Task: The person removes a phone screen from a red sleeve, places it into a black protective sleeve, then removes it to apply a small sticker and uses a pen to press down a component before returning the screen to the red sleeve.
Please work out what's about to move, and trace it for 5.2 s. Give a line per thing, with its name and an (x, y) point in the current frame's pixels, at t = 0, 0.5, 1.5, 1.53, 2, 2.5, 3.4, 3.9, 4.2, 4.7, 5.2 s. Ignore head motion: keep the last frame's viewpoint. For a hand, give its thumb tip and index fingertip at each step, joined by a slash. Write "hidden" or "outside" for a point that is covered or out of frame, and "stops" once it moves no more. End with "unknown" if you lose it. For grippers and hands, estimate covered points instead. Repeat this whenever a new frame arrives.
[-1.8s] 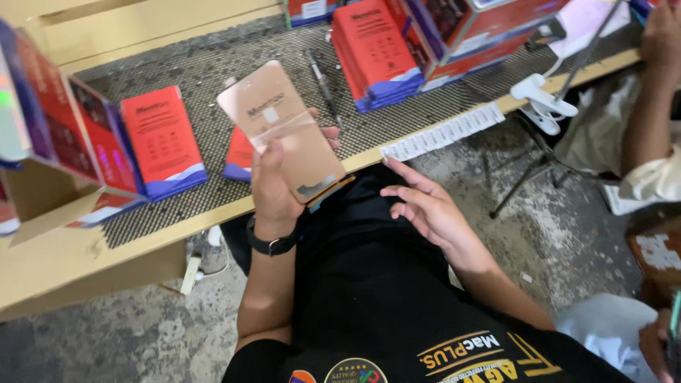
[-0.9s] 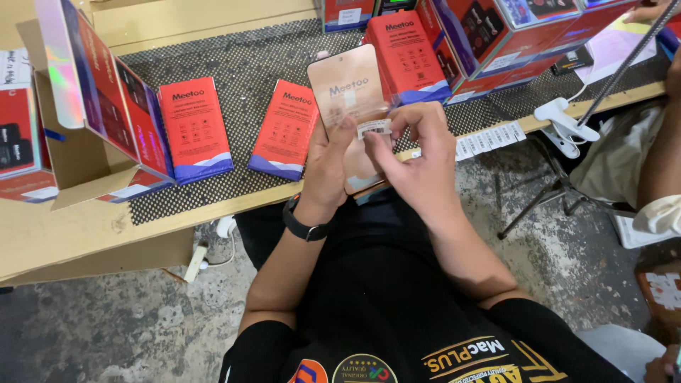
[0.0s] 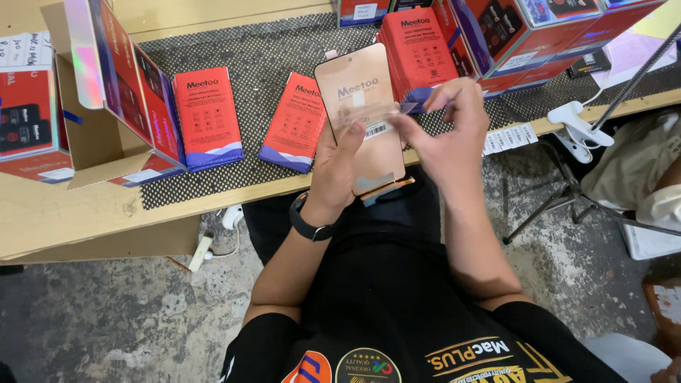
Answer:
copper-backed phone screen: (362, 120) (378, 129) (314, 118) (313, 118) (316, 132) (336, 138) (340, 142) (345, 143) stops
small white barcode sticker: (376, 129) (395, 134) (325, 122) (324, 121) (329, 137) (347, 145) (351, 150) (356, 152) stops
black and clear pen: hidden hidden (361, 78) (361, 82) (461, 121) (443, 144) (447, 151) (450, 152) stops
left hand: (353, 123)/(350, 94) (373, 137)/(380, 110) (304, 113)/(319, 98) (304, 114)/(319, 99) (308, 128)/(322, 113) (333, 138)/(341, 118) (335, 137)/(345, 120) (338, 140)/(349, 121) (340, 141)/(350, 121) stops
right hand: (389, 119)/(439, 116) (377, 142)/(424, 68) (375, 114)/(376, 96) (373, 117)/(376, 97) (400, 155)/(401, 146) (370, 159)/(383, 150) (370, 161)/(385, 156) (374, 163)/(389, 155) (375, 161)/(389, 154) (377, 160)/(391, 154) (381, 161)/(395, 154)

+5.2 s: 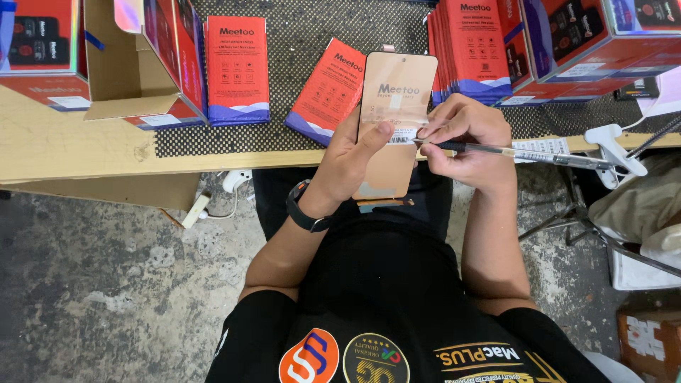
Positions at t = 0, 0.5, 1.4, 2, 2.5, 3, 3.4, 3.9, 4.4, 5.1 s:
copper-backed phone screen: (395, 126) (395, 125) (393, 125) (352, 107) (341, 102) (348, 101) (346, 98) (348, 96) (399, 103) (516, 90)
small white barcode sticker: (401, 136) (401, 137) (402, 136) (364, 114) (355, 111) (367, 109) (357, 104) (360, 103) hidden hidden
black and clear pen: (511, 152) (512, 151) (514, 152) (437, 99) (440, 75) stops
red Meetoo sleeve: (329, 91) (329, 91) (329, 91) (329, 91) (329, 91) (329, 91) (329, 91) (329, 91) (329, 91) (335, 111)
left hand: (391, 123)/(404, 100) (390, 123)/(402, 104) (388, 123)/(402, 104) (323, 95)/(361, 80) (339, 135)/(345, 77) (357, 111)/(356, 85) (352, 135)/(340, 72) (349, 133)/(336, 70) (418, 150)/(394, 74) (378, 133)/(365, 93)
right hand: (419, 151)/(434, 146) (419, 150)/(436, 146) (420, 152)/(436, 149) (419, 144)/(438, 154) (395, 142)/(402, 111) (385, 167)/(385, 168) (378, 182)/(374, 188) (386, 178)/(384, 173) (390, 176)/(411, 127) (475, 130)/(506, 106)

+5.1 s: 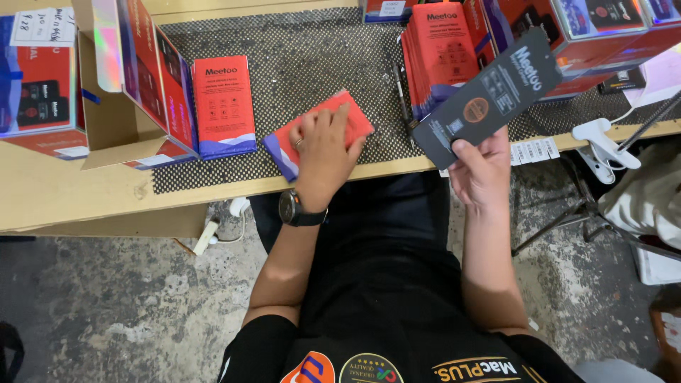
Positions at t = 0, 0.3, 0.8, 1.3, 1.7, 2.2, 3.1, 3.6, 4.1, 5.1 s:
copper-backed phone screen: (487, 100) (493, 88) (496, 86) (484, 98) (484, 110) (493, 117) (382, 143) hidden hidden hidden
red Meetoo sleeve: (318, 135) (321, 139) (367, 140) (365, 142) (362, 145) (360, 146) (363, 151) (407, 76) (441, 51) (447, 55)
red Meetoo sleeve: (223, 105) (223, 105) (223, 105) (223, 105) (223, 105) (223, 105) (223, 105) (223, 105) (223, 105) (294, 115)
left hand: (364, 151)/(347, 114) (364, 157)/(338, 105) (407, 171)/(382, 95) (408, 166)/(378, 93) (406, 171)/(377, 101) (406, 171)/(378, 107) (399, 177)/(337, 106) (392, 140)/(374, 88) (432, 97)/(426, 72) (317, 147)/(304, 113)
right hand: (453, 141)/(479, 116) (451, 133)/(486, 107) (447, 121)/(489, 100) (450, 129)/(483, 106) (446, 140)/(474, 118) (454, 150)/(476, 128) (374, 214)/(382, 137) (432, 123)/(442, 84) (454, 113)/(470, 82) (388, 161)/(377, 153)

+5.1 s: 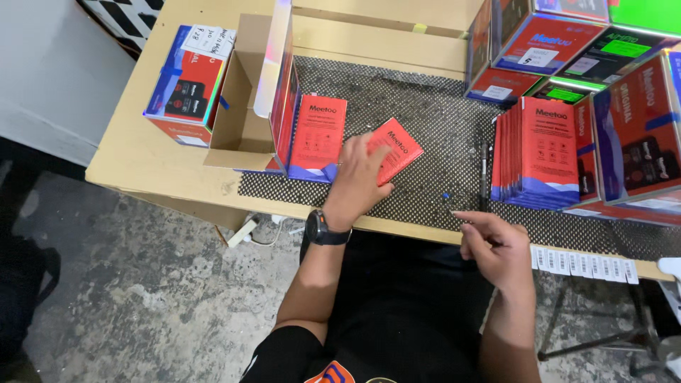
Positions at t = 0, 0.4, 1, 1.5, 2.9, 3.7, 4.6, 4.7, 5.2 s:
red Meetoo sleeve: (381, 160) (407, 181) (454, 227) (409, 203) (359, 156) stops
copper-backed phone screen: hidden hidden hidden (503, 220) (431, 154) (438, 156) (439, 160) (441, 160) (452, 170)
left hand: (391, 193)/(389, 159) (404, 220)/(421, 164) (435, 256)/(484, 223) (398, 233)/(438, 187) (435, 244)/(449, 173) (429, 249)/(457, 171) (430, 254)/(451, 181) (448, 266)/(447, 185) (446, 258)/(441, 196)
right hand: (461, 231)/(454, 221) (472, 223)/(466, 211) (506, 239)/(486, 239) (564, 242)/(542, 242) (441, 234)/(449, 251) (440, 237)/(445, 247) (452, 237)/(457, 262) (451, 238)/(455, 259) (479, 255)/(490, 274)

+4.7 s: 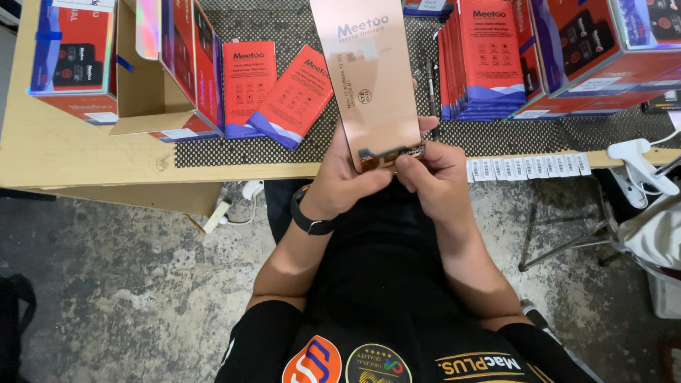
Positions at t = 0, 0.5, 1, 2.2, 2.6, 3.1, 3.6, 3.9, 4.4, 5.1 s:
copper-backed phone screen: (369, 77) (381, 84) (373, 87) (356, 89) (395, 96) (490, 177) (488, 186) (449, 153) (396, 105) (449, 72)
left hand: (394, 188)/(379, 102) (395, 183)/(378, 118) (405, 188)/(389, 124) (362, 145)/(368, 107) (381, 151)/(396, 125) (433, 219)/(445, 211) (440, 223)/(432, 232) (408, 194)/(430, 178) (382, 145)/(398, 136) (453, 179)/(452, 75)
right hand: (397, 162)/(405, 182) (420, 168)/(435, 186) (417, 166)/(438, 191) (386, 187)/(458, 156) (422, 200)/(440, 178) (559, 183)/(541, 165) (582, 144)/(537, 116) (532, 136)/(510, 91) (379, 192)/(430, 87) (419, 153)/(470, 72)

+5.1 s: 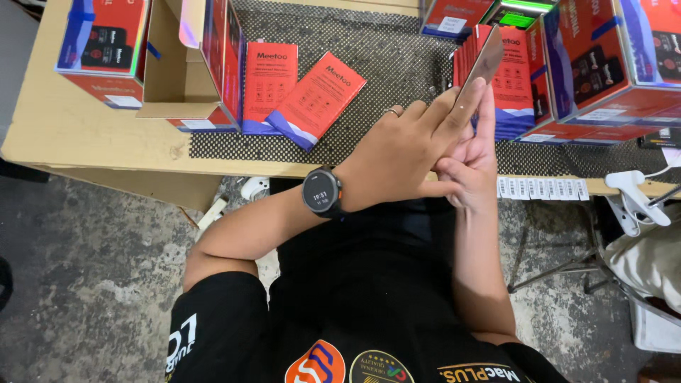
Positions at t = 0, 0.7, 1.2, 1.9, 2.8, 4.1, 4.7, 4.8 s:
copper-backed phone screen: (471, 94) (461, 105) (418, 183) (404, 152) (421, 115) (402, 100) (448, 145) (453, 155)
clear printed protective film: hidden hidden hidden hidden (421, 115) (385, 182) (452, 214) (457, 216)
left hand: (465, 195)/(479, 96) (453, 205)/(462, 194) (426, 171)/(432, 160) (366, 129)/(379, 97) (367, 155)/(367, 147) (377, 174)/(366, 156) (381, 199)/(386, 158) (380, 197)/(388, 154)
right hand: (435, 167)/(489, 95) (441, 180)/(453, 104) (423, 243)/(420, 128) (410, 224)/(429, 121) (487, 133)/(501, 100) (408, 236)/(410, 233) (537, 227)/(528, 220) (541, 227)/(531, 222)

